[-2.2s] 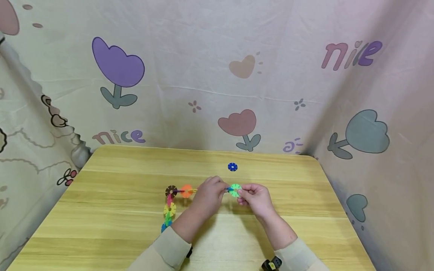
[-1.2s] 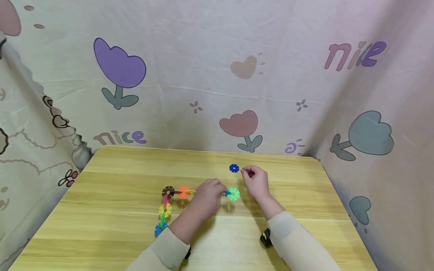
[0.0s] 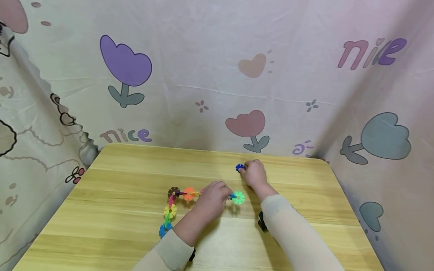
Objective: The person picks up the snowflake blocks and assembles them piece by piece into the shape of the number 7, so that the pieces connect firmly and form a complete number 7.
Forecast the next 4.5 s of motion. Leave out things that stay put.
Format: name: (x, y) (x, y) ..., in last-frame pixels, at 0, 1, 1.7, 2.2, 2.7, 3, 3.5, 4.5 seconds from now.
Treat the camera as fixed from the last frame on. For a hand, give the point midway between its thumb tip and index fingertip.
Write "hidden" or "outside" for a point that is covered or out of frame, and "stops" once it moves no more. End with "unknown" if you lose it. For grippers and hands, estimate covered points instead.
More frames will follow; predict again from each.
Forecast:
dark blue snowflake block: (240, 168) (243, 169) (246, 175) (249, 186) (251, 195) stops
right hand: (239, 167) (239, 170) (245, 175) (248, 187) (249, 196) (248, 197) (248, 196) (246, 200)

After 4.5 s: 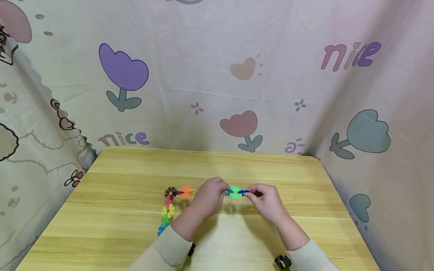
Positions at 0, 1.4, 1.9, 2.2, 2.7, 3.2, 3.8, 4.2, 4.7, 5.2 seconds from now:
multicolored snowflake block assembly: (186, 193) (200, 184) (207, 178) (213, 181) (219, 180) (224, 177) (231, 177) (233, 180) (235, 192) (236, 197)
dark blue snowflake block: (244, 192) hidden hidden hidden hidden hidden (253, 234) (251, 250) (241, 269) (243, 268)
left hand: (224, 193) (220, 190) (199, 177) (205, 182) (196, 176) (189, 181) (197, 173) (201, 171) (207, 177) (210, 183)
right hand: (241, 196) (233, 197) (238, 197) (233, 199) (234, 200) (236, 202) (232, 200) (234, 198) (234, 208) (237, 211)

